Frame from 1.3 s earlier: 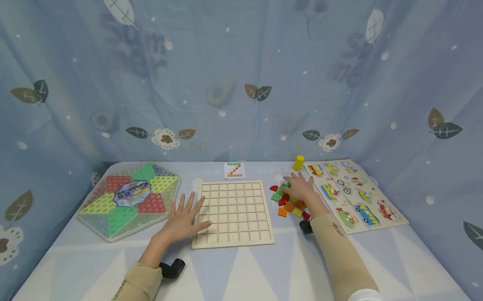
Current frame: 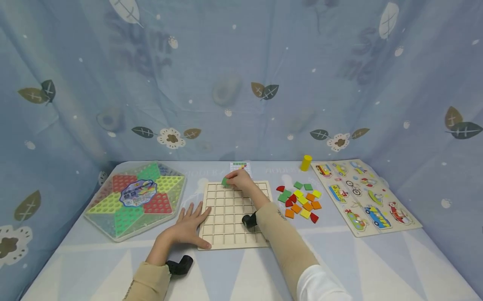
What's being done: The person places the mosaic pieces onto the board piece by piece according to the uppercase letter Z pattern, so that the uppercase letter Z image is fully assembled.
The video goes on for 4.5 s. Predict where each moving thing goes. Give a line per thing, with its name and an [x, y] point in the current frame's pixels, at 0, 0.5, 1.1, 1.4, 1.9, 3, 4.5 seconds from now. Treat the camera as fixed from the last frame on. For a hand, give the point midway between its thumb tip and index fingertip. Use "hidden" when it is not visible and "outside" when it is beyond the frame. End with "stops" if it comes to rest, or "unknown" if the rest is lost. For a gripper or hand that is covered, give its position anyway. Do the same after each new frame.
green square tile: [298, 186] [298, 186] [298, 186] hidden hidden [229, 186] [229, 187]
right hand: [223, 180] [217, 185] [248, 177] [279, 180] [294, 181] [227, 183] [282, 190]

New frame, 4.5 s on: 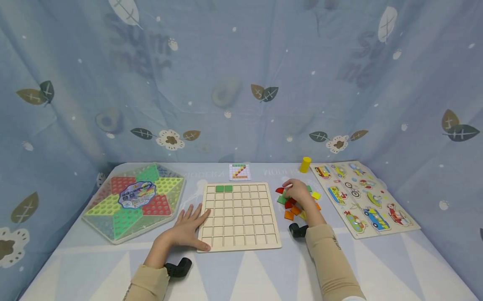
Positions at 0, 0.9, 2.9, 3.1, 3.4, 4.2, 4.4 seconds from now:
green square tile: [285, 196] [285, 194] [237, 188] stops
green square tile: [309, 189] [309, 189] [309, 189] [309, 189] [304, 187] [291, 182] [275, 182]
right hand: [281, 191] [280, 184] [252, 179] [270, 179] [293, 183] [287, 180] [271, 182]

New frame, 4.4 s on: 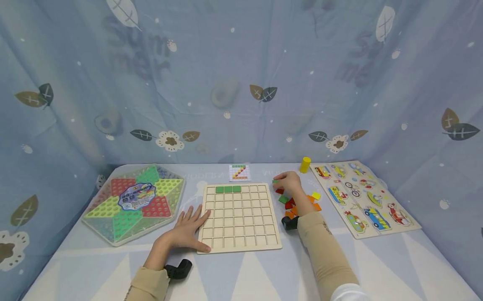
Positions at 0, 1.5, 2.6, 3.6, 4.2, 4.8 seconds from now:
green square tile: [275, 182] [245, 189] stops
green square tile: [283, 199] [283, 199] [263, 188] [253, 188] stops
right hand: [271, 182] [272, 188] [260, 185] [254, 182] [275, 190] [272, 187]

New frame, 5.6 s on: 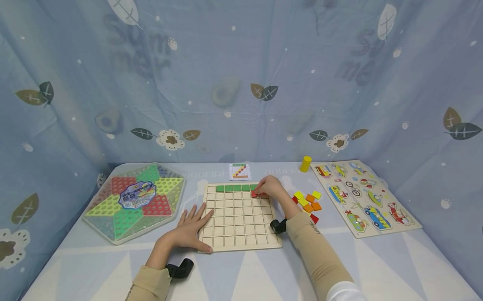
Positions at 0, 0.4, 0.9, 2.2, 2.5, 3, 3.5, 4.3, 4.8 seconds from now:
yellow square tile: [299, 195] [299, 195] hidden [276, 190] [257, 189] [246, 195] stops
right hand: [253, 192] [253, 192] [271, 188] [272, 182] [254, 185] [244, 192] [252, 188] [285, 204] [286, 202]

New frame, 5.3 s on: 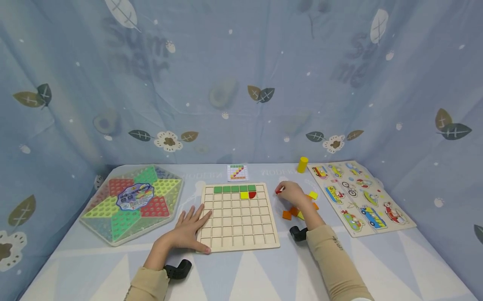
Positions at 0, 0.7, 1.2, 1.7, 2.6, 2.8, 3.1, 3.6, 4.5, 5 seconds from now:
red quarter-circle tile: [279, 191] [244, 202] stops
yellow square tile: [301, 202] [301, 202] [301, 202] [301, 202] [294, 201] [290, 196] [267, 192] [236, 200] stops
right hand: [275, 195] [243, 201] [247, 197] [288, 191] [291, 201] [286, 197] [266, 192] [235, 198] [256, 188] [287, 195]

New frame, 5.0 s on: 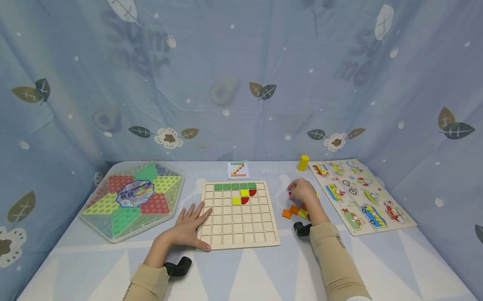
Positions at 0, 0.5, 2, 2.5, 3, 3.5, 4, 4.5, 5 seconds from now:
red quarter-circle tile: [291, 195] [275, 190] [236, 209] stops
yellow square tile: [314, 193] [314, 193] [314, 193] [304, 192] [296, 191] [288, 190] [235, 198] [227, 208] [227, 209]
right hand: [287, 193] [271, 192] [242, 197] [291, 189] [302, 192] [284, 189] [233, 198] [223, 208] [241, 201]

